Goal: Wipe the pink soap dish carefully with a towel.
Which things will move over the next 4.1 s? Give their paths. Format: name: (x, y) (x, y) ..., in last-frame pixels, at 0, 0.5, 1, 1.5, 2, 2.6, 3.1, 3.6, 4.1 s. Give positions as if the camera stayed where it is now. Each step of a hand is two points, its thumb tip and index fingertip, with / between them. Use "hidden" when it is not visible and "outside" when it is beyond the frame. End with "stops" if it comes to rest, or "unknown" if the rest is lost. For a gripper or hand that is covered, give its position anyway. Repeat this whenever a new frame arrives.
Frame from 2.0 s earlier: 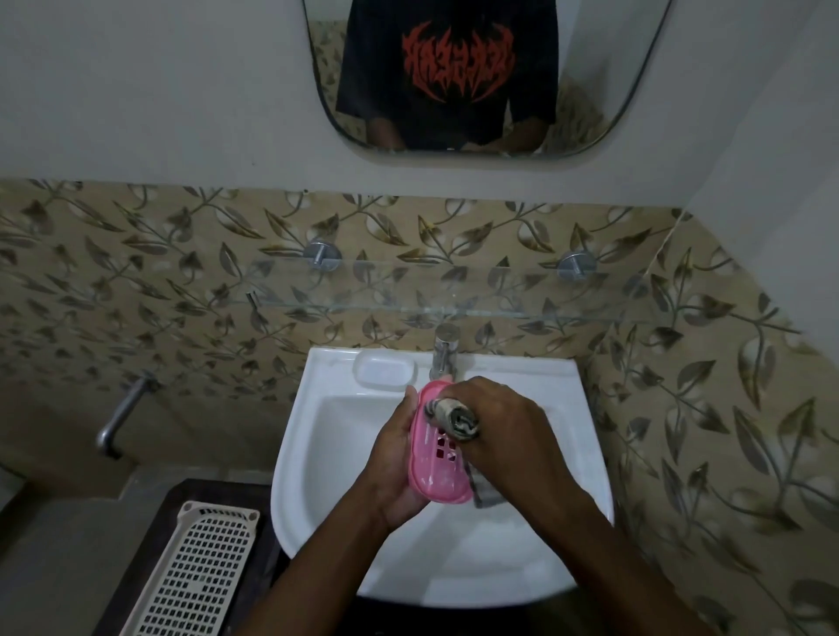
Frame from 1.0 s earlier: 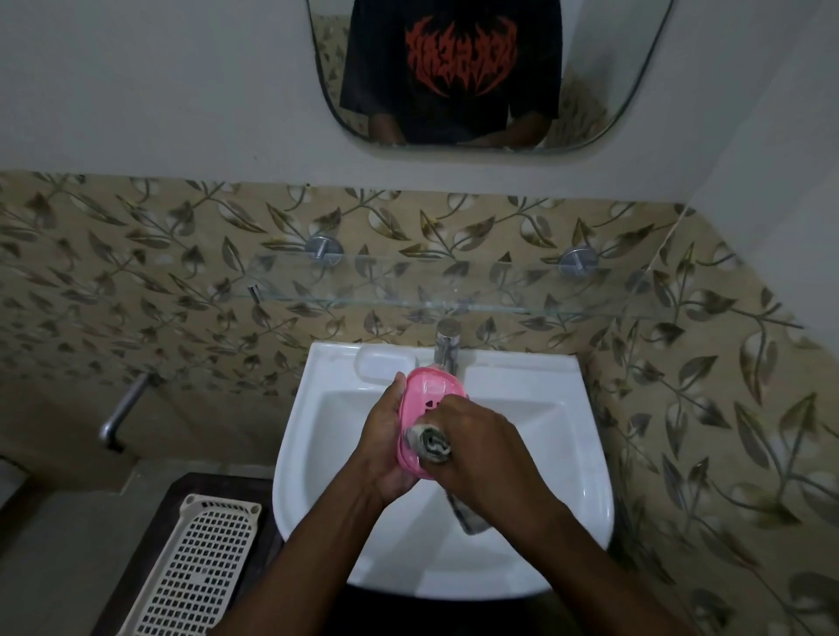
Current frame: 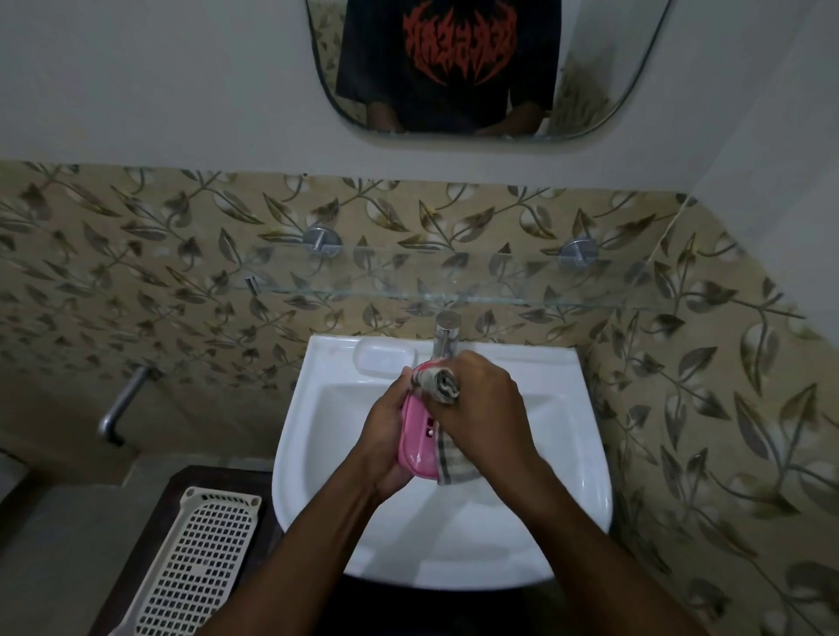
pink soap dish: (423, 422) (425, 420) (420, 409) (419, 406) (414, 390) (407, 382) (404, 385) (411, 388) (415, 389)
striped towel: (443, 404) (446, 402) (433, 424) (429, 437) (434, 467) (448, 427) (442, 445) (451, 430) (441, 438)
left hand: (415, 373)/(457, 383) (411, 371)/(450, 381) (403, 364)/(440, 382) (402, 360)/(441, 381) (370, 346)/(431, 361) (363, 346)/(424, 353) (362, 349)/(418, 355) (366, 346)/(427, 357) (381, 349)/(429, 362)
right hand: (420, 384)/(436, 375) (423, 385)/(440, 375) (416, 429)/(405, 405) (432, 458)/(409, 423) (411, 462)/(415, 438) (433, 419)/(439, 412) (438, 438)/(425, 424) (435, 421)/(438, 410) (420, 438)/(419, 410)

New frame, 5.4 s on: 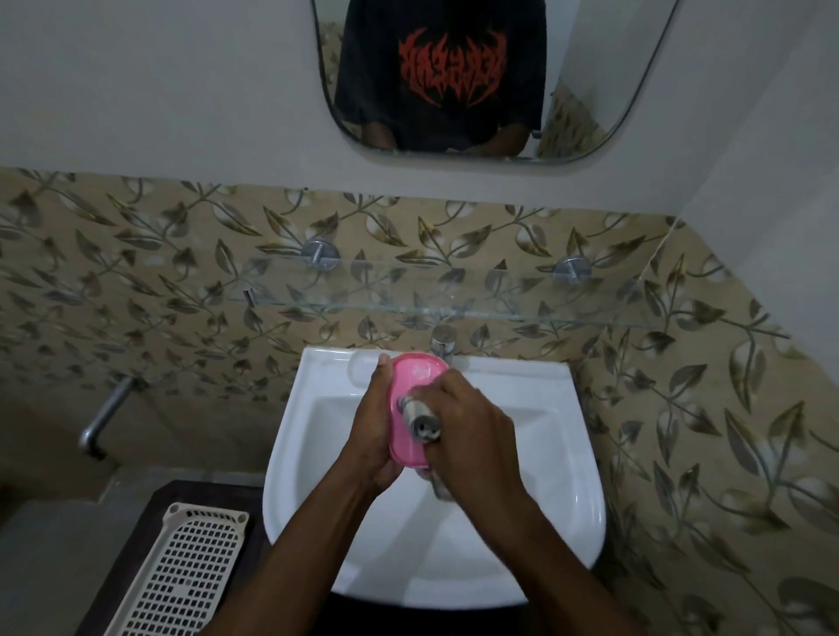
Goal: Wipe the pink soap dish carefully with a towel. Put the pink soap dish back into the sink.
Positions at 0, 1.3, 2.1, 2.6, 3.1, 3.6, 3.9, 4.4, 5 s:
pink soap dish: (414, 407) (414, 425) (421, 431) (412, 407) (422, 398) (438, 403) (462, 420) (516, 403) (521, 379)
striped towel: (425, 426) (425, 415) (434, 403) (440, 459) (451, 500) (480, 477) (518, 477) (569, 490) (558, 495)
left hand: (385, 358)/(433, 378) (395, 372)/(435, 382) (394, 377)/(429, 381) (392, 360)/(405, 360) (399, 346)/(403, 357) (399, 384)/(403, 373) (423, 410)/(422, 405) (486, 403)/(483, 405) (508, 389)/(507, 392)
right hand: (414, 440)/(411, 398) (409, 408)/(426, 383) (421, 394)/(433, 371) (423, 442)/(439, 430) (414, 467)/(427, 437) (466, 434)/(474, 422) (507, 435)/(510, 429) (561, 455)/(574, 442) (539, 461)/(550, 460)

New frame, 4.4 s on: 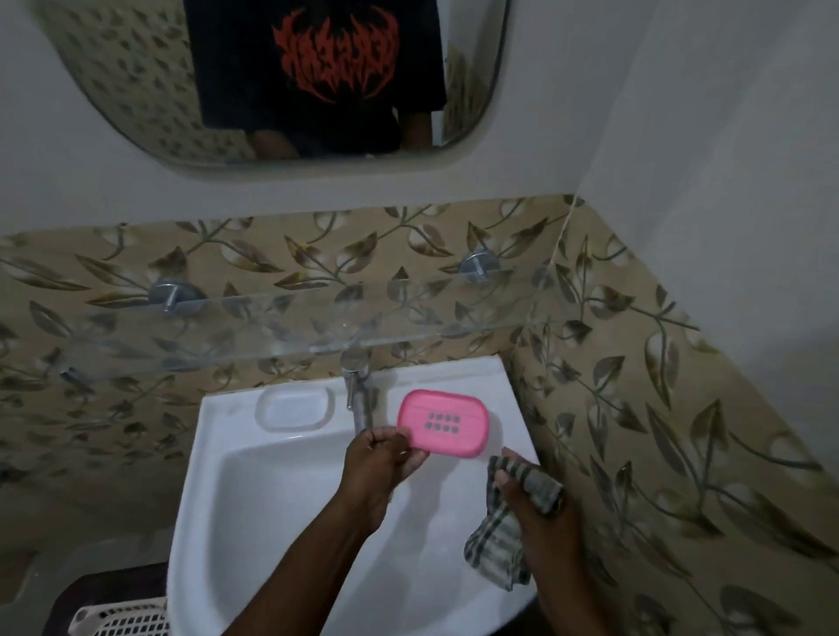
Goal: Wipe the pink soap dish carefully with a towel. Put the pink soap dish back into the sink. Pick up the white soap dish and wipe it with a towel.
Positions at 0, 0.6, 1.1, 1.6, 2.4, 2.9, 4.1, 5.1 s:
pink soap dish: (443, 424) (451, 386) (448, 394) stops
white soap dish: (295, 408) (295, 408) (295, 408) (295, 408) (295, 408) (286, 428) (277, 451) (280, 488)
striped towel: (506, 521) (497, 524) (488, 492) (401, 467) (309, 443) (312, 476) (369, 497) (348, 590)
left hand: (409, 433)/(407, 435) (439, 401)/(439, 403) (434, 408)/(431, 413) (390, 417)/(403, 438) (249, 409)/(254, 411) (242, 439)/(242, 446) (229, 474)/(235, 442) (231, 450)/(269, 439)
right hand: (493, 480)/(504, 464) (473, 490)/(486, 482) (476, 456)/(488, 456) (384, 430)/(393, 428) (300, 406)/(309, 416) (293, 439)/(304, 448) (330, 489)/(330, 477) (308, 555)/(308, 554)

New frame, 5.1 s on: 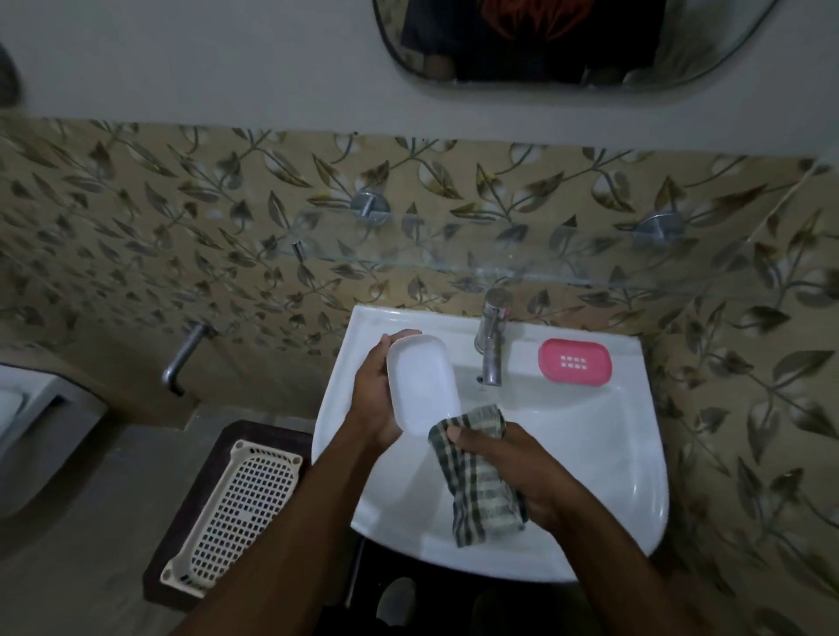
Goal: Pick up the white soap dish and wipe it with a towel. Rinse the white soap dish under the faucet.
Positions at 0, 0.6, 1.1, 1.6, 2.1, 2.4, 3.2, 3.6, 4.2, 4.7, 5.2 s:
white soap dish: (422, 384) (455, 387) (442, 388) (447, 405) (442, 403) (446, 402) (444, 396) (442, 400) (453, 396) (447, 398) (430, 385)
striped towel: (477, 475) (510, 390) (445, 401) (451, 411) (454, 421) (451, 406) (458, 409) (448, 442) (475, 468) (462, 414) (442, 407)
left hand: (395, 340)/(423, 341) (426, 341)/(465, 335) (411, 351)/(467, 361) (418, 363)/(466, 366) (409, 363)/(451, 363) (417, 360)/(463, 368) (409, 356)/(457, 362) (411, 355)/(451, 359) (426, 349)/(459, 353) (429, 357)/(460, 357) (411, 356)/(450, 357)
right hand: (451, 434)/(445, 437) (485, 357)/(495, 353) (443, 397)/(447, 404) (448, 396)/(449, 406) (457, 417)/(459, 417) (446, 393)/(449, 390) (466, 402)/(465, 407) (455, 446)/(453, 445) (447, 454)/(458, 447) (437, 384)/(442, 384) (414, 380)/(422, 374)

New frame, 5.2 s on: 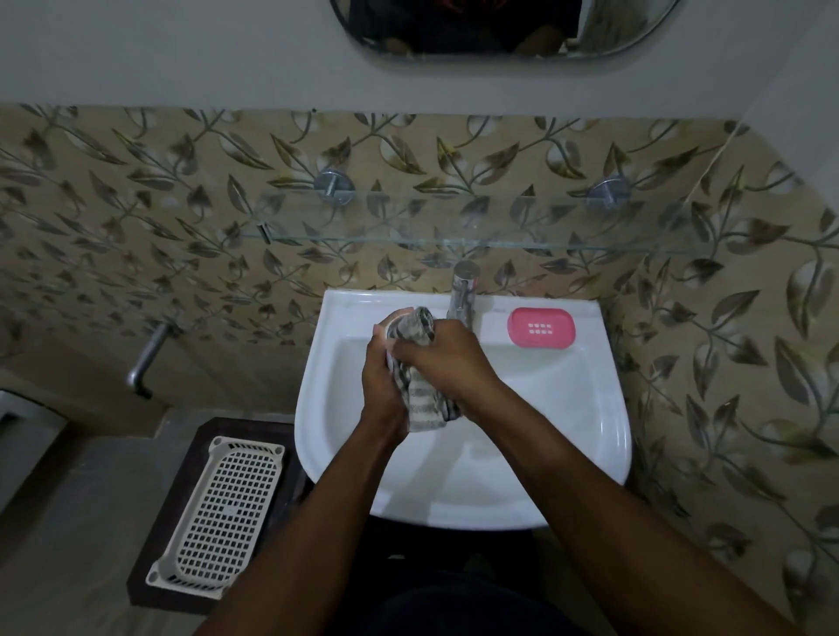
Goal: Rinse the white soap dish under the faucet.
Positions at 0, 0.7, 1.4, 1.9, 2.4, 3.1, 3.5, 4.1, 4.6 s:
white soap dish: (408, 355) (415, 339) (428, 340) (427, 364) (433, 349) (422, 367) (426, 353) (422, 346) (409, 326)
striped towel: (421, 371) (416, 393) (420, 403) (434, 340) (458, 373) (496, 332) (436, 354) (457, 330) (459, 333)
left hand: (387, 327)/(425, 325) (393, 317)/(430, 323) (395, 321)/(440, 335) (419, 328)/(445, 328) (442, 338)/(420, 305) (396, 319)/(440, 334) (399, 313)/(442, 323) (388, 308)/(432, 311) (389, 299)/(417, 296)
right hand: (392, 346)/(399, 342) (437, 369)/(418, 372) (401, 365)/(405, 375) (439, 310)/(423, 315) (430, 327)/(441, 337) (482, 319)/(487, 311) (443, 365)/(431, 331) (448, 323)/(440, 310) (441, 307)/(447, 301)

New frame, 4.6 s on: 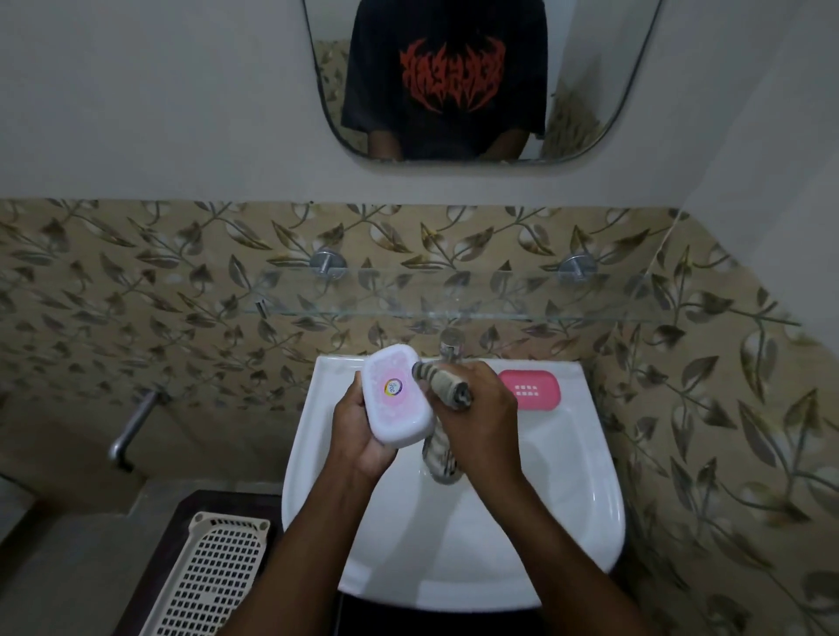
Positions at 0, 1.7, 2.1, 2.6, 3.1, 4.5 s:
white soap dish: (397, 395) (395, 414) (387, 412) (410, 447) (416, 434) (378, 416)
striped towel: (443, 404) (443, 422) (412, 456) (451, 412) (438, 415) (400, 473)
left hand: (377, 369)/(405, 366) (374, 355)/(407, 380) (389, 374)/(401, 387) (398, 363)/(442, 379) (387, 357)/(447, 385) (316, 385)/(399, 391)
right hand: (425, 379)/(431, 373) (410, 390)/(415, 378) (395, 443)/(396, 420) (420, 370)/(428, 374) (411, 398)/(434, 377) (384, 457)/(378, 441)

